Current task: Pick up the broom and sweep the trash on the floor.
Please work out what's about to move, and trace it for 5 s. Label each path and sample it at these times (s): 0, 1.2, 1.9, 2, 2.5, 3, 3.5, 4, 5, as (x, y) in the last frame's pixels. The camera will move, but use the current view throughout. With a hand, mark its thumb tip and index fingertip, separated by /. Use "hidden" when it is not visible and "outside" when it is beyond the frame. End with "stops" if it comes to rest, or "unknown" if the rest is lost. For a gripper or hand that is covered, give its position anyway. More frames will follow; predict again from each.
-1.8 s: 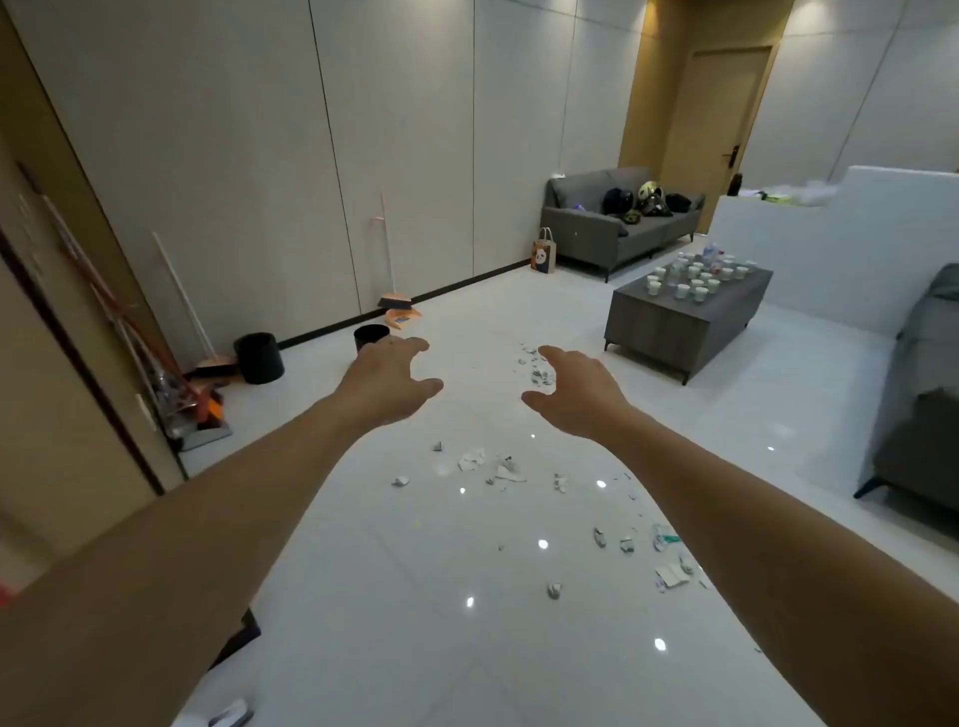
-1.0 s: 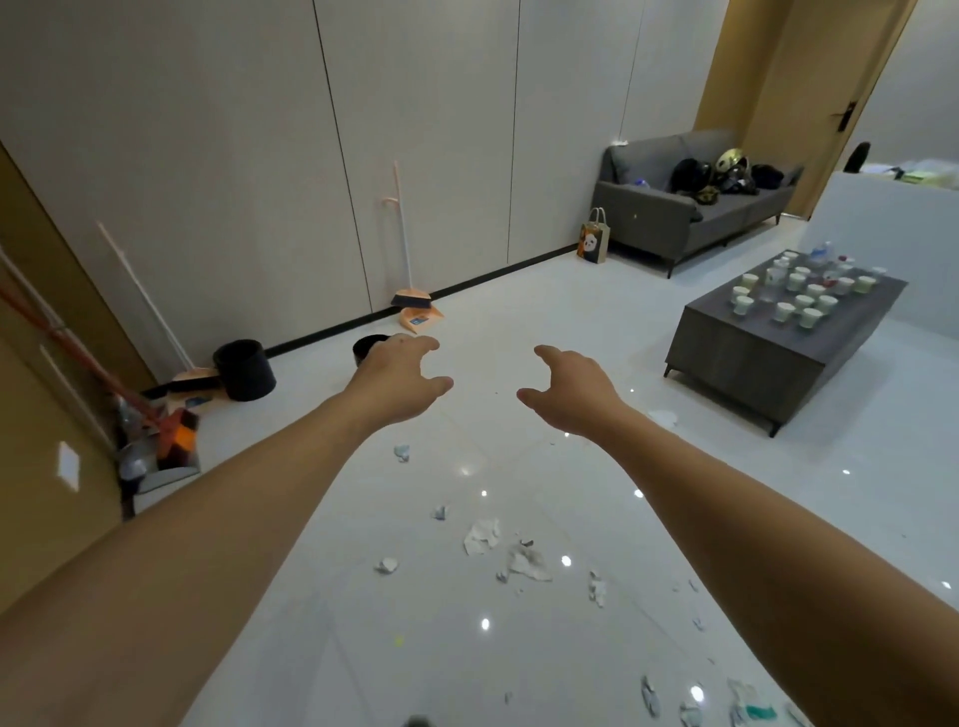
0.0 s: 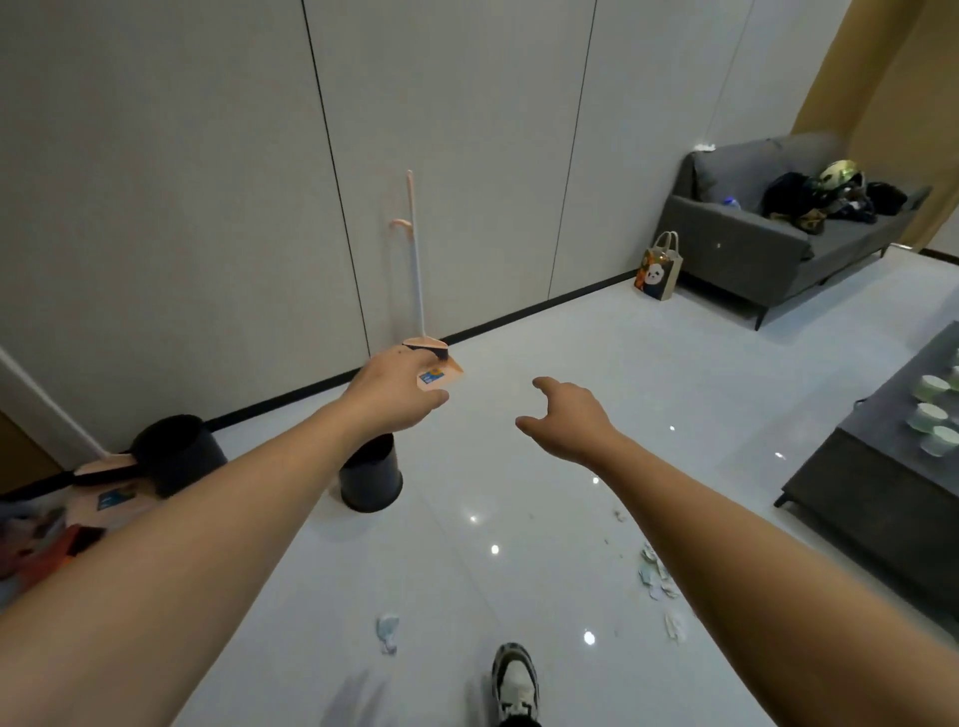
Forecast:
peach broom with dark bristles: (420, 307) (420, 307) (420, 307) (420, 307) (417, 322) (444, 334) (486, 336) (535, 385) (607, 425)
peach long-handled dustpan: (437, 373) (437, 373) (437, 373) (437, 373) (417, 233) (409, 237) (435, 371) (435, 371) hidden
left hand: (442, 391)/(439, 357) (403, 202)/(396, 195) (395, 204)/(388, 203) (399, 208)/(394, 207) (407, 220)/(407, 224) (409, 227)/(409, 229) (457, 227)/(466, 231) (528, 255)/(540, 261) (636, 298)/(645, 308)
right hand: (519, 416)/(539, 377) (431, 221)/(440, 219) (418, 214)/(415, 220) (418, 217)/(415, 221) (416, 237)/(416, 236) (423, 243)/(423, 241) (456, 246)/(458, 243) (516, 286)/(518, 286) (613, 324)/(613, 324)

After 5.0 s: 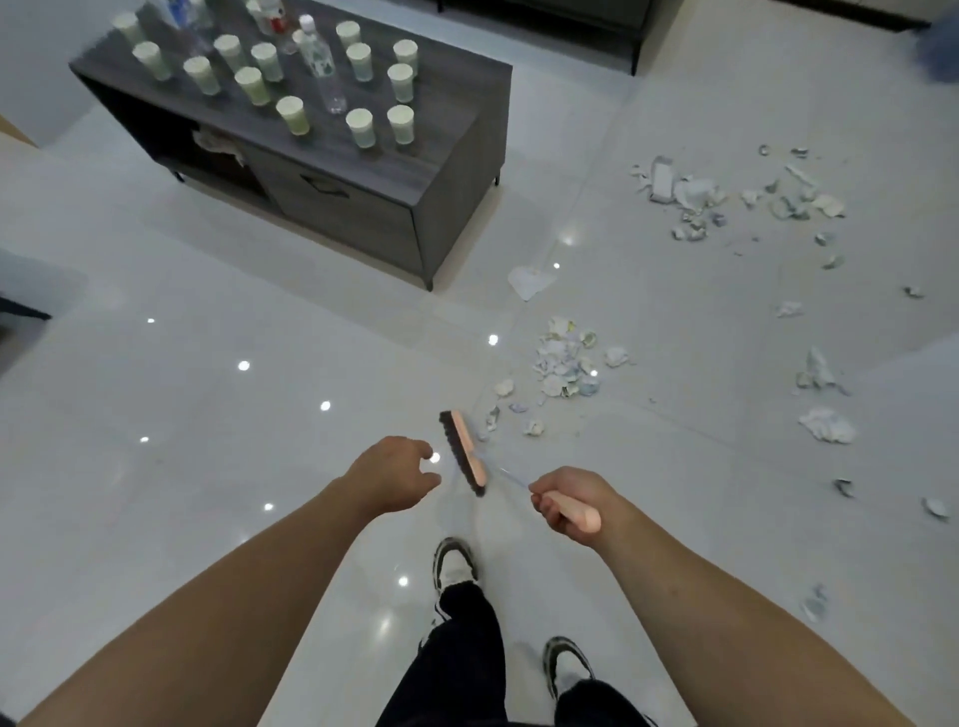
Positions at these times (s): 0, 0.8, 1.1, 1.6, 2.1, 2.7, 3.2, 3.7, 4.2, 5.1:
peach broom with dark bristles: (494, 469) (568, 465) (613, 533) (698, 484) (578, 412) (639, 347) (547, 272) (633, 256) (625, 176) (587, 66)
pile of small crumpled paper scraps: (565, 361) (565, 361) (565, 361) (775, 402) (700, 342) (666, 261) (630, 370) stops
flat white tissue: (529, 282) (529, 282) (529, 282) (529, 282) (529, 282) (529, 282) (529, 282) (702, 127) (697, 278) (697, 278)
left hand: (437, 472)/(427, 448) (569, 440)/(558, 422) (661, 512)/(640, 488) (750, 513)/(726, 484) (623, 396)/(608, 377) (586, 275)/(579, 271) (556, 196)/(548, 194) (612, 106)/(602, 108) (631, 39)/(624, 44) outside
right hand: (535, 496)/(535, 496) (644, 491)/(641, 495) (752, 571)/(752, 576) (858, 582)/(871, 576) (692, 428)/(689, 434) (689, 303)/(687, 307) (607, 205)/(607, 210) (678, 164)/(679, 162) (671, 71)/(676, 71) outside

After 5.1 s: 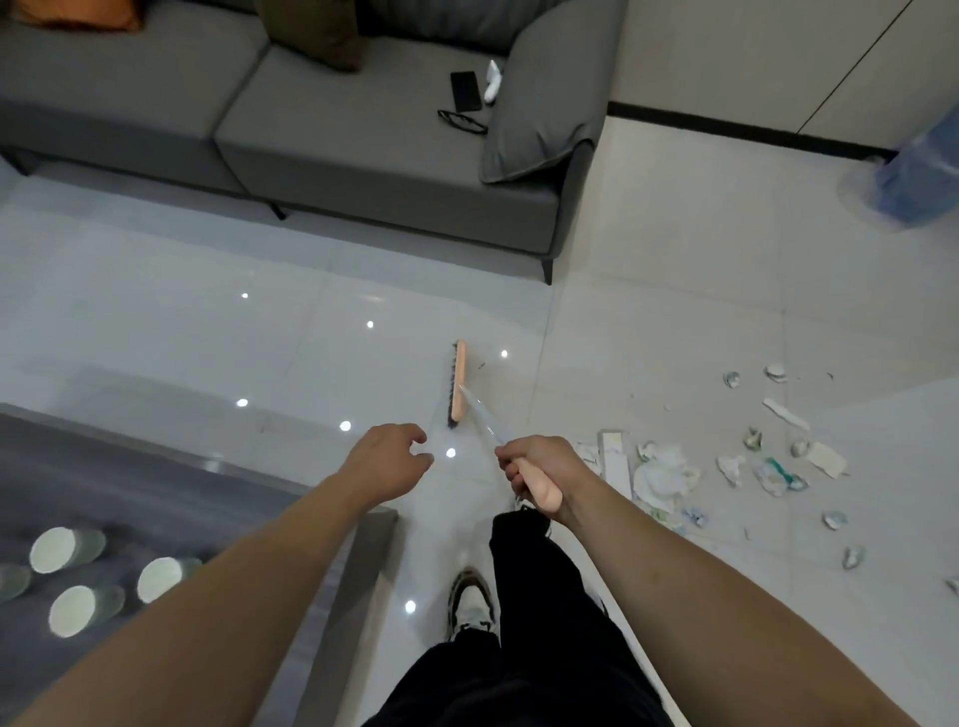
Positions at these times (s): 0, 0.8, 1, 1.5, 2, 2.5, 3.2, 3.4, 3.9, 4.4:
peach broom with dark bristles: (484, 420) (694, 386) (728, 434) (697, 459) (692, 524) (690, 460) (722, 480) (797, 487) (867, 281) (882, 312)
heap of crumpled white tissues: (665, 480) (679, 464) (685, 477) (721, 548) (721, 548) (721, 548) (721, 548) (733, 553) (697, 572) (697, 572)
small white cardboard box: (616, 462) (607, 456) (622, 495) (646, 582) stops
left hand: (428, 451)/(421, 433) (629, 329)/(624, 319) (657, 349)/(656, 341) (646, 385)/(652, 379) (689, 432)/(696, 426) (694, 421)/(702, 416) (698, 394)/(706, 392) (760, 394)/(770, 394) (813, 259)/(820, 266) (827, 264)/(828, 275)
right hand: (495, 456)/(501, 455) (697, 422)/(696, 424) (720, 468)/(718, 470) (672, 487)/(673, 488) (678, 550)/(679, 555) (680, 497)/(679, 500) (700, 511)/(706, 511) (752, 495)/(757, 491) (849, 307)/(849, 306) (856, 327)/(856, 325)

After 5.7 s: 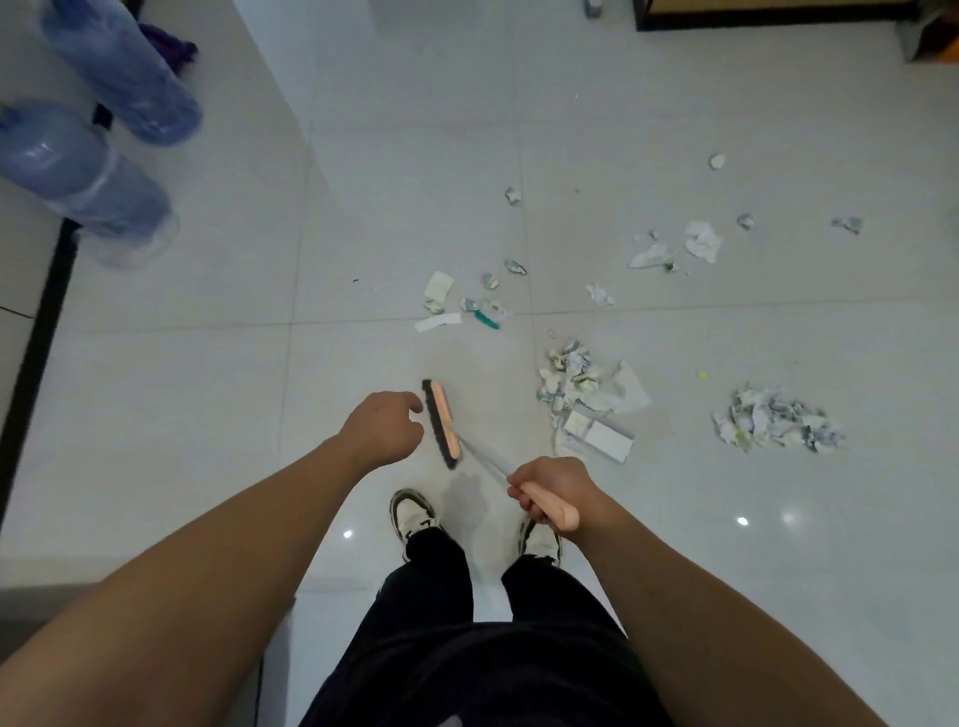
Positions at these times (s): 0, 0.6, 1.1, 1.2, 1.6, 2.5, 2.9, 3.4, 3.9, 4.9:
peach broom with dark bristles: (482, 457) (641, 413) (373, 267) (328, 250) (319, 218) (458, 163) (469, 73) (553, 91) (650, 102) outside
heap of crumpled white tissues: (578, 379) (691, 372) (633, 364) stops
left hand: (410, 420)/(417, 399) (524, 395)/(527, 374) (323, 314)/(331, 300) (279, 297)/(286, 286) (249, 259)/(260, 253) (384, 178)/(398, 178) (397, 98)/(405, 99) (478, 75)/(484, 82) (586, 54)/(594, 60) outside
right hand: (510, 483)/(511, 491) (647, 441)/(647, 433) (408, 288)/(406, 295) (359, 267)/(359, 273) (344, 241)/(345, 243) (468, 195)/(468, 194) (475, 100)/(474, 104) (564, 111)/(562, 115) (636, 124)/(637, 121) (637, 1)/outside

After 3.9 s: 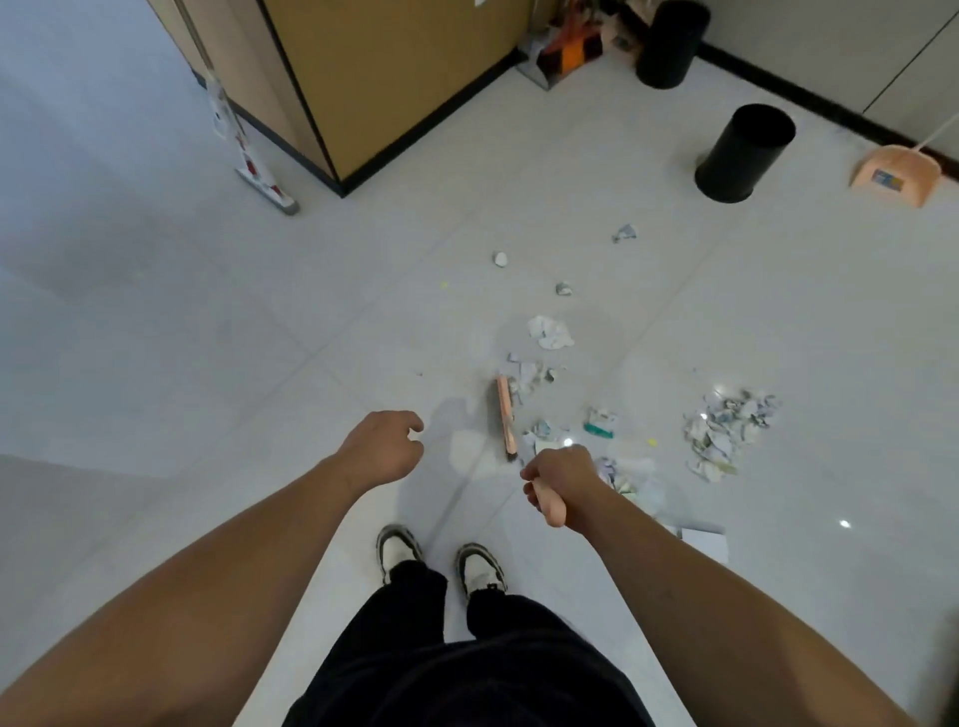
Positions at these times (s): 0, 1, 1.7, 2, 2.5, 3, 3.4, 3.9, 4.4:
peach broom with dark bristles: (521, 447) (406, 294) (406, 194) (446, 140) (489, 125) (537, 101) (577, 42) (668, 61) (695, 119)
crumpled blue-white paper: (625, 232) (625, 232) (625, 232) (625, 232) (625, 232) (625, 232) (625, 232) (653, 224) (710, 318)
left hand: (414, 440)/(419, 422) (278, 301)/(292, 295) (313, 184)/(322, 184) (396, 129)/(406, 130) (426, 106)/(436, 111) (497, 53)/(509, 65) (538, 31)/(548, 43) (623, 12)/(631, 27) (701, 51)/(707, 73)
right hand: (531, 483)/(529, 478) (402, 326)/(397, 322) (407, 216)/(409, 217) (440, 159)/(441, 154) (484, 145)/(483, 147) (516, 109)/(518, 104) (564, 59)/(562, 58) (647, 72)/(651, 67) (665, 116)/(668, 110)

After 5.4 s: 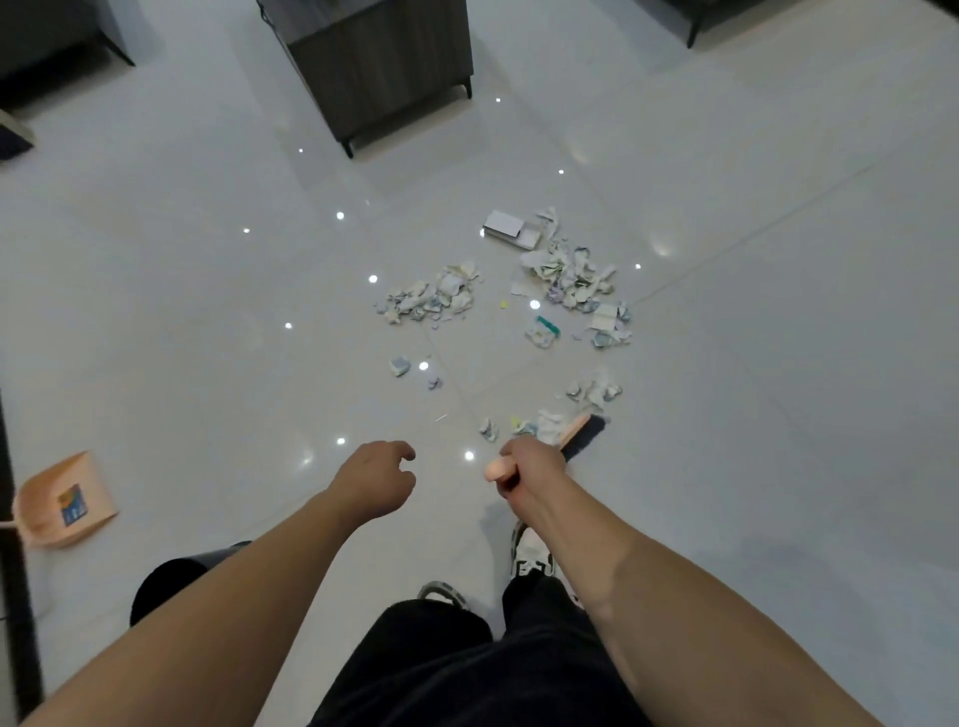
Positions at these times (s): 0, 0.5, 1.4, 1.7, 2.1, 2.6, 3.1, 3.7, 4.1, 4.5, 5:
peach broom with dark bristles: (551, 448) (481, 346) (382, 279) (538, 324) (586, 282) (652, 208) (564, 168) (500, 109) (547, 72) (530, 42) (514, 114)
heap of crumpled white tissues: (569, 277) (569, 277) (569, 277) (569, 277) (569, 277) (569, 277) (536, 248) (451, 183) (451, 183) (470, 156) (472, 180)
teal and white wrapper: (544, 330) (544, 330) (544, 330) (544, 330) (544, 330) (544, 330) (511, 165) hidden hidden hidden hidden
left hand: (402, 469)/(409, 448) (384, 392)/(399, 377) (315, 309)/(334, 304) (403, 288)/(422, 285) (505, 256)/(517, 253) (528, 213)/(537, 212) (487, 191)/(497, 194) (448, 156)/(456, 157) (439, 126)/(440, 128) (488, 121)/(483, 127) (463, 191)/(452, 197)
right hand: (506, 460)/(510, 450) (458, 390)/(458, 389) (367, 314)/(368, 313) (492, 338)/(499, 329) (575, 306)/(585, 297) (630, 233)/(634, 233) (560, 201)/(559, 200) (512, 139)/(512, 132) (554, 96)/(553, 99) (560, 44)/(564, 42) (540, 111)/(536, 121)

